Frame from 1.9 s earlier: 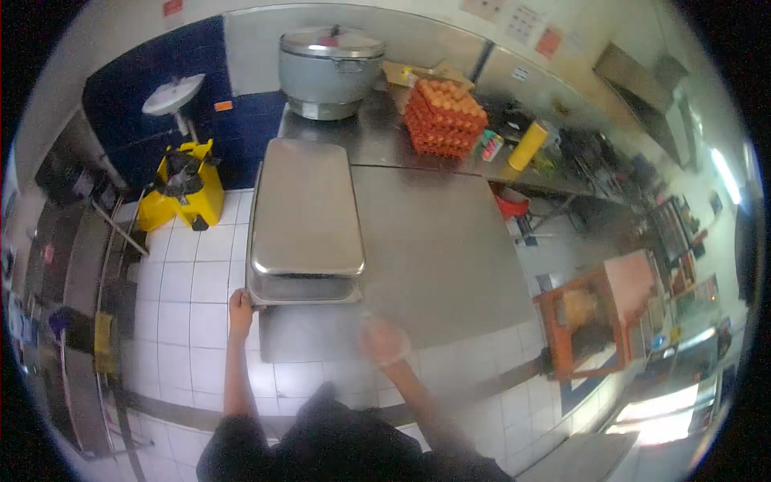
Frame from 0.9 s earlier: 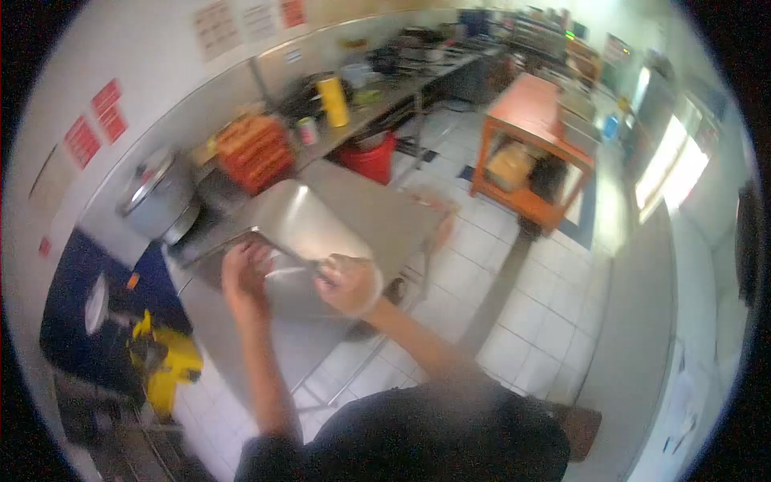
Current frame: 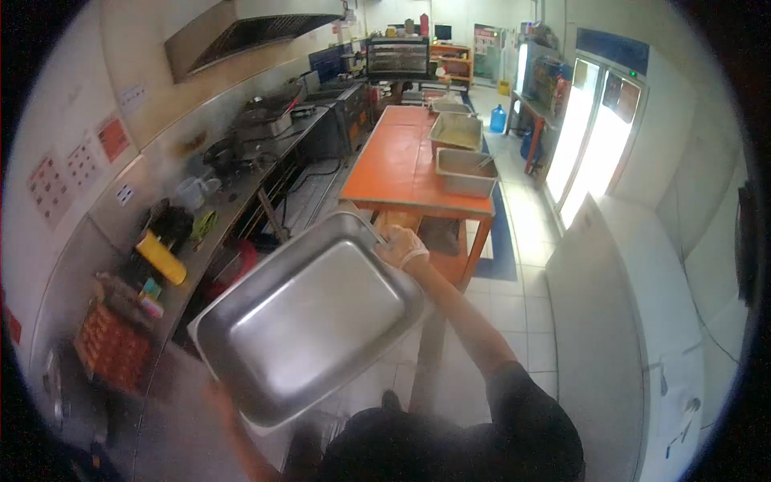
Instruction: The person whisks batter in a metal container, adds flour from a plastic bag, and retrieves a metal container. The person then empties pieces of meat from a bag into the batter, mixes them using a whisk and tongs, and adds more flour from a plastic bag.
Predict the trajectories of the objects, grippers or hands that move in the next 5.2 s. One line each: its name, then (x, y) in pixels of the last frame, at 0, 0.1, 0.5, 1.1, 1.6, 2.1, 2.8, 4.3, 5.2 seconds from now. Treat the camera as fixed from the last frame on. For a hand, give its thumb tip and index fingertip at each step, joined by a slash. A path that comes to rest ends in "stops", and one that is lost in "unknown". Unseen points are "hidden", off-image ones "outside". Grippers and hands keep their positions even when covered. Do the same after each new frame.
large empty steel pan: (311, 319) (331, 297) (359, 238) (373, 171) (395, 132) (395, 132) (391, 137) (416, 120) (416, 120)
left hand: (222, 377)/(218, 369) (244, 338)/(241, 332) (311, 251)/(307, 253) (365, 169)/(356, 172) (393, 135)/(380, 139) (407, 143)/(400, 148) (406, 140)/(404, 145) (441, 101)/(437, 101) (453, 88)/(450, 89)
right hand: (378, 248)/(383, 242) (395, 225)/(402, 223) (406, 171)/(415, 173) (412, 131)/(414, 129) (507, 258)/(510, 262) (577, 215)/(582, 219) (569, 214)/(570, 216) (451, 92)/(448, 90) (454, 91)/(451, 91)

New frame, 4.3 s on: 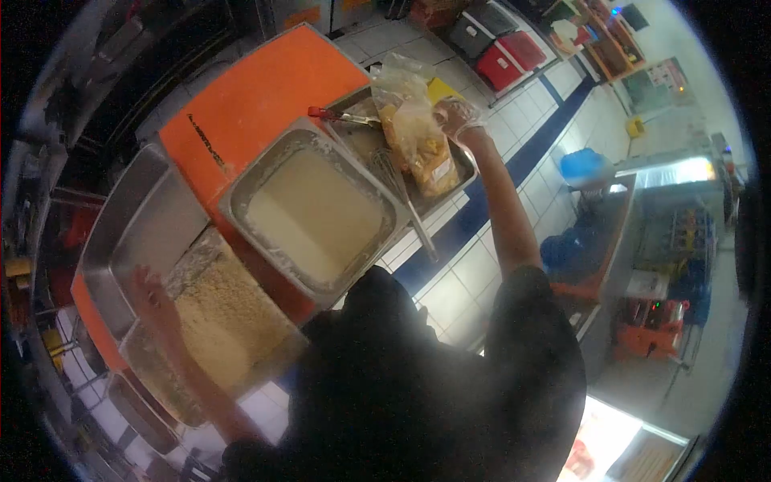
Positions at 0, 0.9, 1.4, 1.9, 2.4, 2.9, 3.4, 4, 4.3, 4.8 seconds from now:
plastic bag of pale meat pieces: (424, 151) (439, 156) (434, 157) (433, 158) (430, 155) (424, 151) stops
piece of marinated meat: hidden hidden hidden hidden hidden hidden hidden (441, 93) (463, 69) (337, 213)
left hand: (151, 282)/(141, 269) (435, 117)/(429, 111) (412, 109)/(417, 114) (373, 118)/(380, 121) (386, 110)/(389, 112) (442, 181)/(434, 174) (432, 212)/(433, 205) (432, 216)/(433, 210) (427, 230)/(428, 222) (408, 278)/(407, 267)
right hand: (440, 112)/(445, 96) (448, 124)/(441, 113) (445, 136)/(443, 130) (461, 138)/(451, 136) (446, 130)/(440, 127) (425, 137)/(417, 133) (426, 136)/(422, 129) (450, 88)/(448, 85) (463, 64)/(458, 54) (334, 205)/(322, 191)

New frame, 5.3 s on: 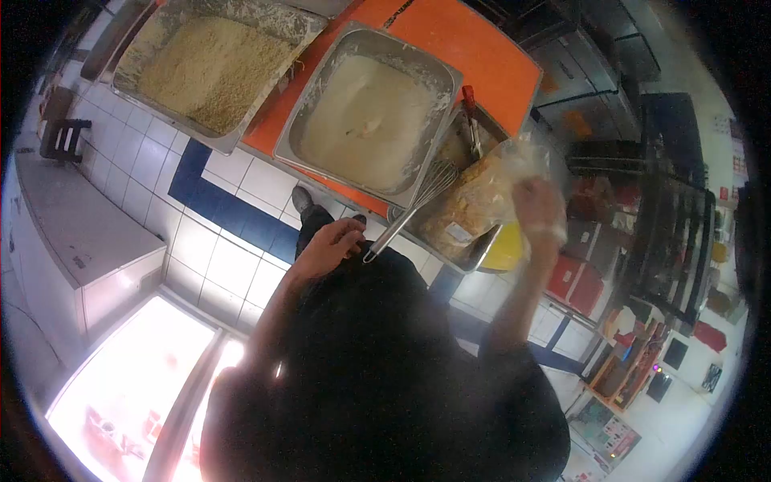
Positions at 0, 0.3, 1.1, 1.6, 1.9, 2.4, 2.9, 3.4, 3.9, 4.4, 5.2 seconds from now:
plastic bag of pale meat pieces: (476, 202) (473, 208) (471, 212) (473, 215) (477, 214) (465, 219) (479, 207) (485, 203) (355, 143) (350, 131) (342, 103)
piece of marinated meat: hidden hidden hidden hidden (526, 211) (389, 139) hidden hidden hidden hidden hidden
left hand: (355, 231)/(361, 228) (425, 249)/(424, 233) (452, 225)/(453, 207) (471, 232)/(473, 196) (461, 237)/(467, 216) (453, 231)/(455, 200) (463, 230)/(467, 204) (479, 228)/(471, 207) (378, 199)/(361, 141) (365, 171)/(350, 120) (375, 99)/(376, 108)
right hand: (517, 184)/(521, 189) (497, 203)/(503, 191) (476, 213)/(477, 203) (492, 220)/(494, 213) (533, 217)/(541, 212) (411, 136)/(414, 117) (514, 231)/(522, 228) (480, 238)/(477, 224) (373, 172)/(358, 161) (382, 205)/(359, 173) (383, 104)/(352, 101)

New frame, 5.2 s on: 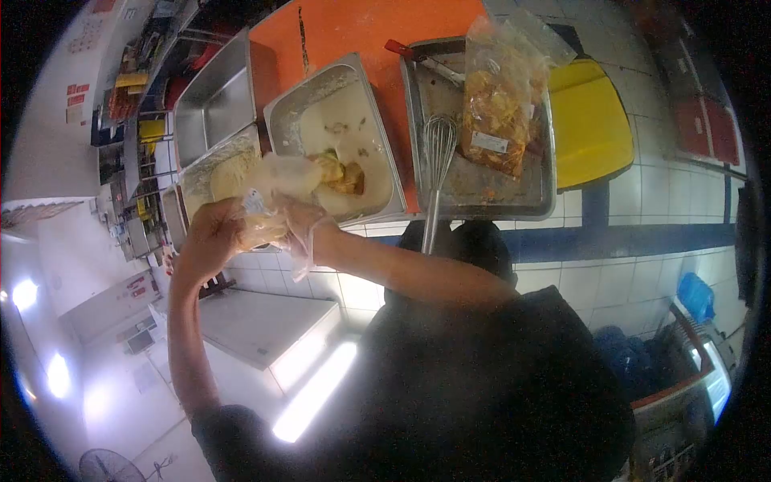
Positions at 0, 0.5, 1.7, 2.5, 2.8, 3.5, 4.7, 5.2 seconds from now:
plastic bag of pale meat pieces: (267, 202) (296, 229) (684, 200) hidden hidden hidden hidden hidden
yellow bin lid: (590, 123) (590, 123) (590, 118) (609, 105) (589, 121) stops
metal whisk: (436, 178) (436, 178) (436, 178) (436, 178) (436, 178) (439, 175) (300, 174) (323, 130)
left hand: (237, 222)/(253, 215) (292, 289)/(286, 273) (635, 125)/(638, 115) (654, 124)/(652, 107) (583, 190)/(580, 169) (436, 229)/(419, 207) (281, 196)/(282, 186) (305, 161)/(306, 143)
right hand: (276, 187)/(265, 201) (294, 211)/(287, 208) (691, 210)/(689, 210) (668, 150)/(668, 147) (670, 158)/(672, 152) (459, 204)/(468, 199) (398, 196)/(407, 189) (397, 198)/(403, 191)

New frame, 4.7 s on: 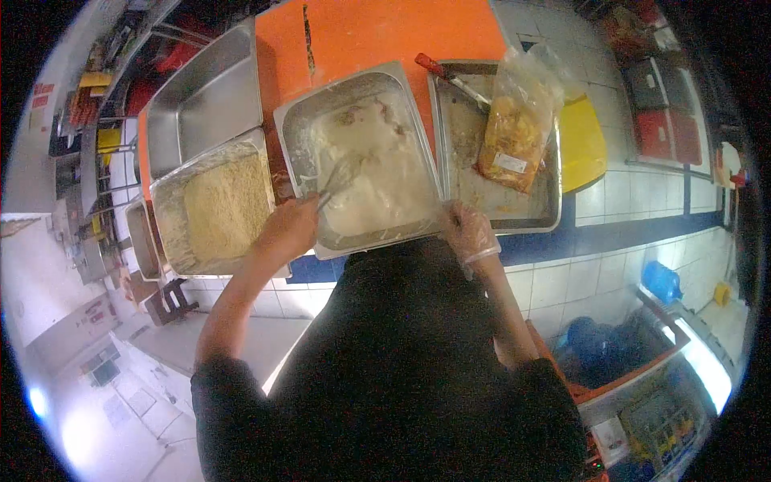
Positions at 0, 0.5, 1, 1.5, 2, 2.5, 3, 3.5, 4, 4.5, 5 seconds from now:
metal whisk: (330, 189) (359, 140) (329, 197) (378, 180) (336, 172) (371, 180) (308, 164) (358, 197) (355, 201) (362, 196) (342, 186)
left hand: (308, 213)/(306, 203) (341, 175)/(340, 154) (308, 226)/(306, 213) (356, 209)/(358, 192) (311, 204)/(307, 184) (352, 209)/(353, 189) (294, 203)/(287, 184) (331, 231)/(333, 220) (330, 232)/(330, 225) (337, 226)/(344, 230) (320, 233)/(319, 212)

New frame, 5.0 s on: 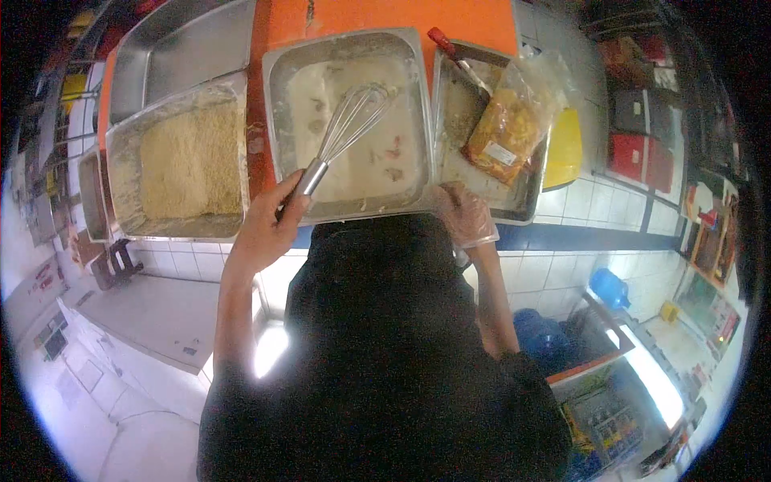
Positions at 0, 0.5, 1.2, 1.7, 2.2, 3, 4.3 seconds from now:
metal whisk: (334, 147) (462, 168) (462, 158) (466, 158) (473, 169) stops
red-tipped metal tongs: (461, 64) (461, 64) (471, 59) (488, 107) (436, 182) hidden hidden
clear plastic bag of flour: hidden hidden hidden hidden hidden (267, 210) (243, 171)
left hand: (305, 198)/(303, 173) (463, 243)/(461, 224) (470, 62)/(469, 60) (464, 123)/(444, 116) (448, 243)/(436, 207) (348, 314)/(347, 312) (264, 341)/(231, 319)
right hand: (440, 194)/(446, 187) (459, 193)/(460, 187) (474, 194)/(486, 186) (467, 202)/(491, 182) (494, 192)/(501, 172) (286, 218)/(295, 206) (188, 169)/(228, 192)

